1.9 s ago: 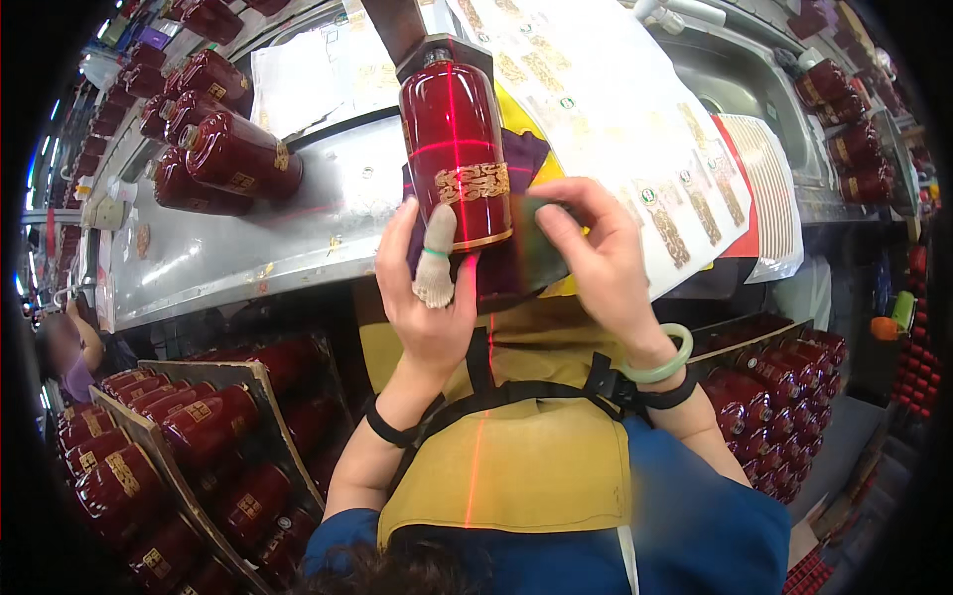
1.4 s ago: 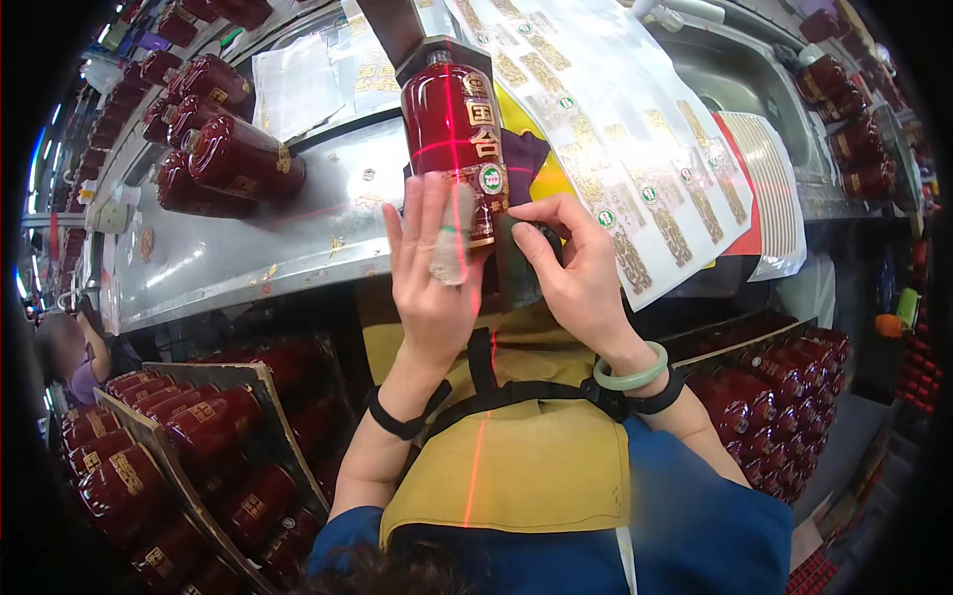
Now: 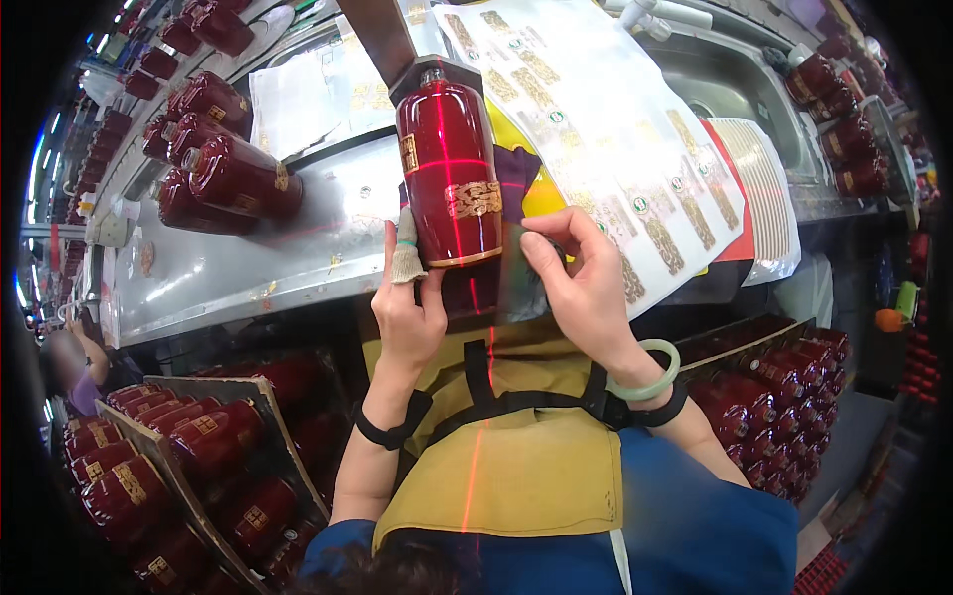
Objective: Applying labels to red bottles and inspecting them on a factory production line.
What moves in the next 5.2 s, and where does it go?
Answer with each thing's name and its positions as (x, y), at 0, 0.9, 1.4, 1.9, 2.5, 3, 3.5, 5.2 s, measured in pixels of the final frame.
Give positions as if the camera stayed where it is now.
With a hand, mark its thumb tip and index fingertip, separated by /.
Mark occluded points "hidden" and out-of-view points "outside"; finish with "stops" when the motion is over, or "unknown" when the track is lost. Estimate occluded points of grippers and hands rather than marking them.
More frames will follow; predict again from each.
red bottle with gold labels: (450, 171) (502, 233) (720, 175) (827, 108) stops
dark flat squeegee: (524, 272) (596, 103) hidden hidden hidden hidden hidden hidden
left hand: (435, 268)/(407, 224) (502, 221)/(520, 178) (669, 271)/(657, 89) (313, 135)/(364, 83) (263, 148)/(312, 113) (274, 181)/(309, 134) (80, 179)/(88, 181) unknown
right hand: (525, 236)/(528, 227) (540, 105)/(560, 87) (766, 123)/(758, 121) (842, 90)/(846, 98) (848, 87)/(852, 94) outside outside (654, 85)/(614, 69)

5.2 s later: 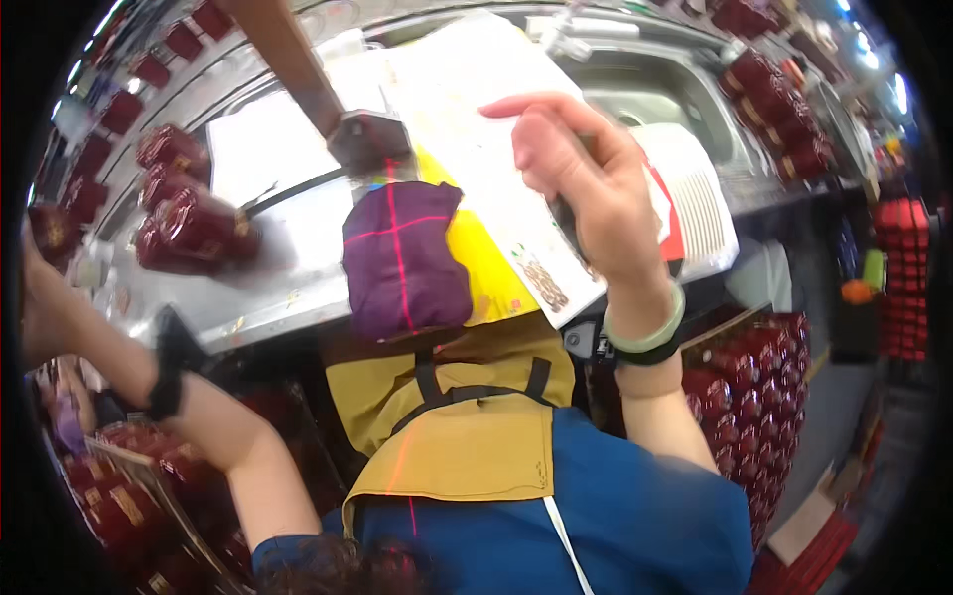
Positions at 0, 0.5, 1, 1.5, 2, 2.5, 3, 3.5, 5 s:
red bottle with gold labels: hidden (377, 236) (381, 209) (373, 216) (374, 214) (378, 213) stops
dark flat squeegee: hidden hidden (470, 256) hidden hidden hidden hidden (521, 267) (476, 279)
thin gold decal strip: hidden hidden hidden hidden hidden hidden (710, 157) (463, 267) (411, 285)
right hand: (512, 129)/(483, 118) (420, 313)/(425, 202) (453, 270)/(445, 201) (687, 142)/(698, 148) (707, 140)/(712, 146) (704, 143)/(708, 152) (700, 120)/(699, 126) (474, 267)/(480, 264) (427, 279)/(441, 280)

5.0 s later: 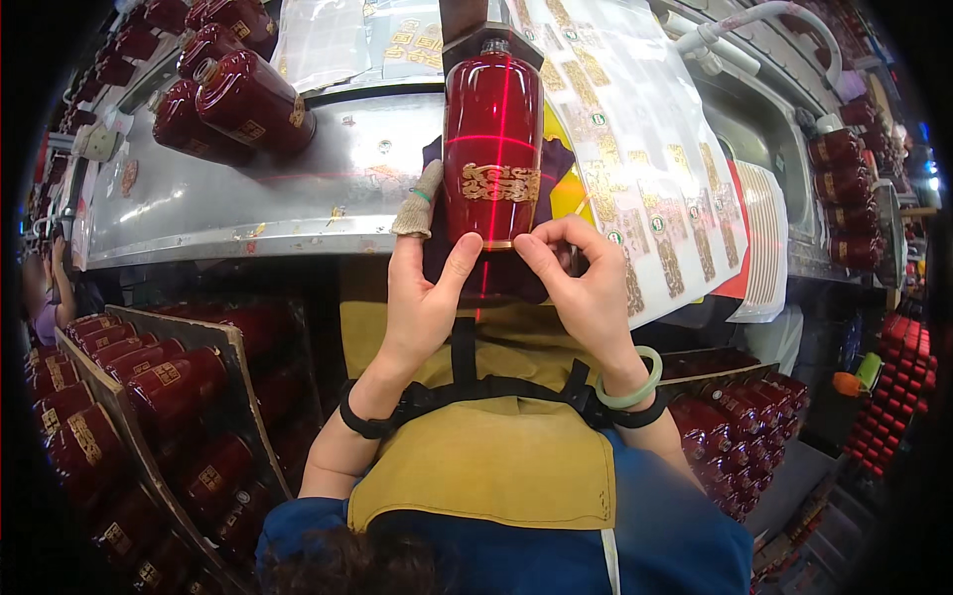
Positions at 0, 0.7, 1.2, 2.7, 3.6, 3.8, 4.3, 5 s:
dark flat squeegee: (573, 260) (571, 259) (572, 258) (589, 255) (601, 253) (599, 252) stops
thin gold decal strip: (499, 244) (498, 244) (499, 244) (506, 244) (514, 243) stops
right hand: (519, 243)/(531, 248) (519, 242)/(531, 247) (519, 245)/(530, 247) (538, 244)/(548, 244) (552, 244)/(565, 241) (548, 243)/(560, 239) stops

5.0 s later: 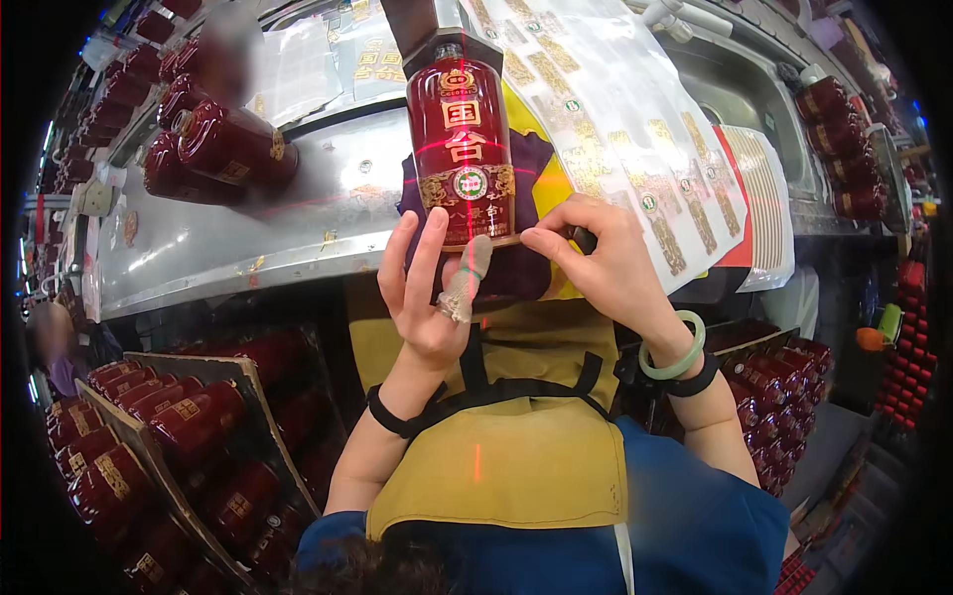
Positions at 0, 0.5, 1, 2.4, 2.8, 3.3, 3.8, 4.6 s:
dark flat squeegee: (581, 239) (573, 241) (568, 243) (574, 241) (579, 238) (572, 241) (556, 244) (579, 230)
thin gold decal strip: (499, 242) (486, 245) (482, 245) (486, 245) (496, 243) (481, 246) (473, 248) (489, 244)
left hand: (464, 242)/(457, 223) (454, 246)/(440, 230) (452, 241)/(440, 223) (459, 238)/(447, 225) (466, 241)/(455, 218) (449, 245)/(435, 227) (447, 243)/(439, 223) (456, 243)/(453, 231)
right hand: (530, 237)/(544, 234) (520, 238)/(534, 235) (518, 241)/(530, 238) (521, 238)/(534, 234) (525, 237)/(538, 232) (515, 238)/(528, 234) (503, 244)/(518, 238) (521, 227)/(537, 224)

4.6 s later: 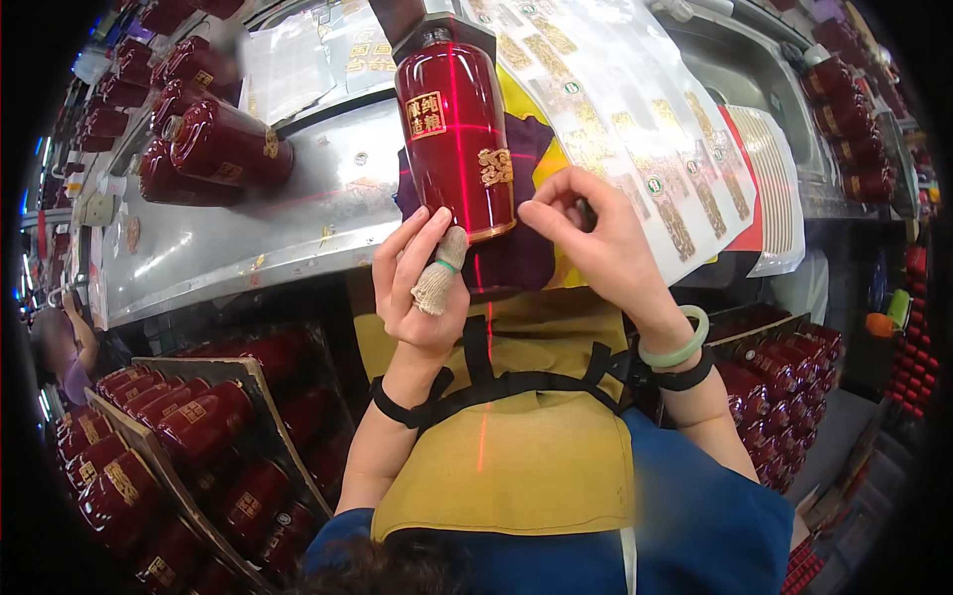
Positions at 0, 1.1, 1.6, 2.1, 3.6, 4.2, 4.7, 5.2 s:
dark flat squeegee: (582, 216) (550, 221) (558, 219) (523, 254) (522, 256) (549, 243) (552, 239) (569, 235)
thin gold decal strip: (488, 234) (473, 236) (481, 234) (467, 234) hidden (477, 232) (482, 235) (486, 237)
left hand: (455, 233)/(450, 221) (448, 241)/(436, 219) (496, 235)/(432, 210) (456, 237)/(433, 185) (467, 230)/(481, 211) (434, 232)/(419, 206) (479, 225)/(484, 216) (449, 242)/(451, 225)
right hand: (521, 215)/(538, 211) (493, 222)/(506, 218) (563, 187)/(553, 176) (516, 221)/(518, 205) (515, 220)/(514, 209) (545, 206)/(542, 193) (549, 203)/(547, 187) (561, 216)/(554, 204)

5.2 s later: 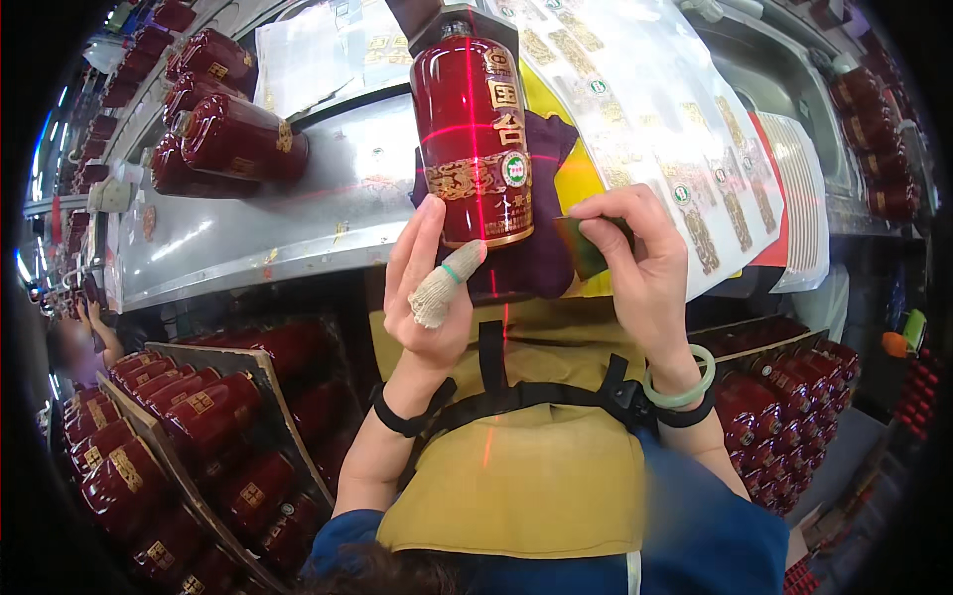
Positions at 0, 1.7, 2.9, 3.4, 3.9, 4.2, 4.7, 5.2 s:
red bottle with gold labels: (472, 141) (487, 137) (809, 204) (882, 172) hidden hidden hidden hidden
red bottle with gold labels: (186, 171) (186, 171) (186, 171) (186, 171) (186, 171) (186, 171) (195, 185) (435, 209)
dark flat squeegee: (590, 244) (470, 257) hidden hidden hidden hidden hidden hidden
thin gold decal strip: (503, 241) (477, 244) hidden hidden hidden hidden hidden hidden
left hand: (465, 245)/(467, 228) (471, 235)/(437, 186) (727, 272)/(746, 81) (454, 172)/(442, 116) (402, 158)/(383, 117) (181, 177)/(146, 206) (209, 161)/(187, 186) (403, 170)/(419, 155)
right hand: (582, 224)/(576, 210) (511, 269)/(493, 250) (847, 178)/(839, 170) (899, 163)/(898, 169) (895, 156)/(902, 166) (887, 114)/(895, 114) (787, 187)/(796, 135) (484, 334)/(491, 159)

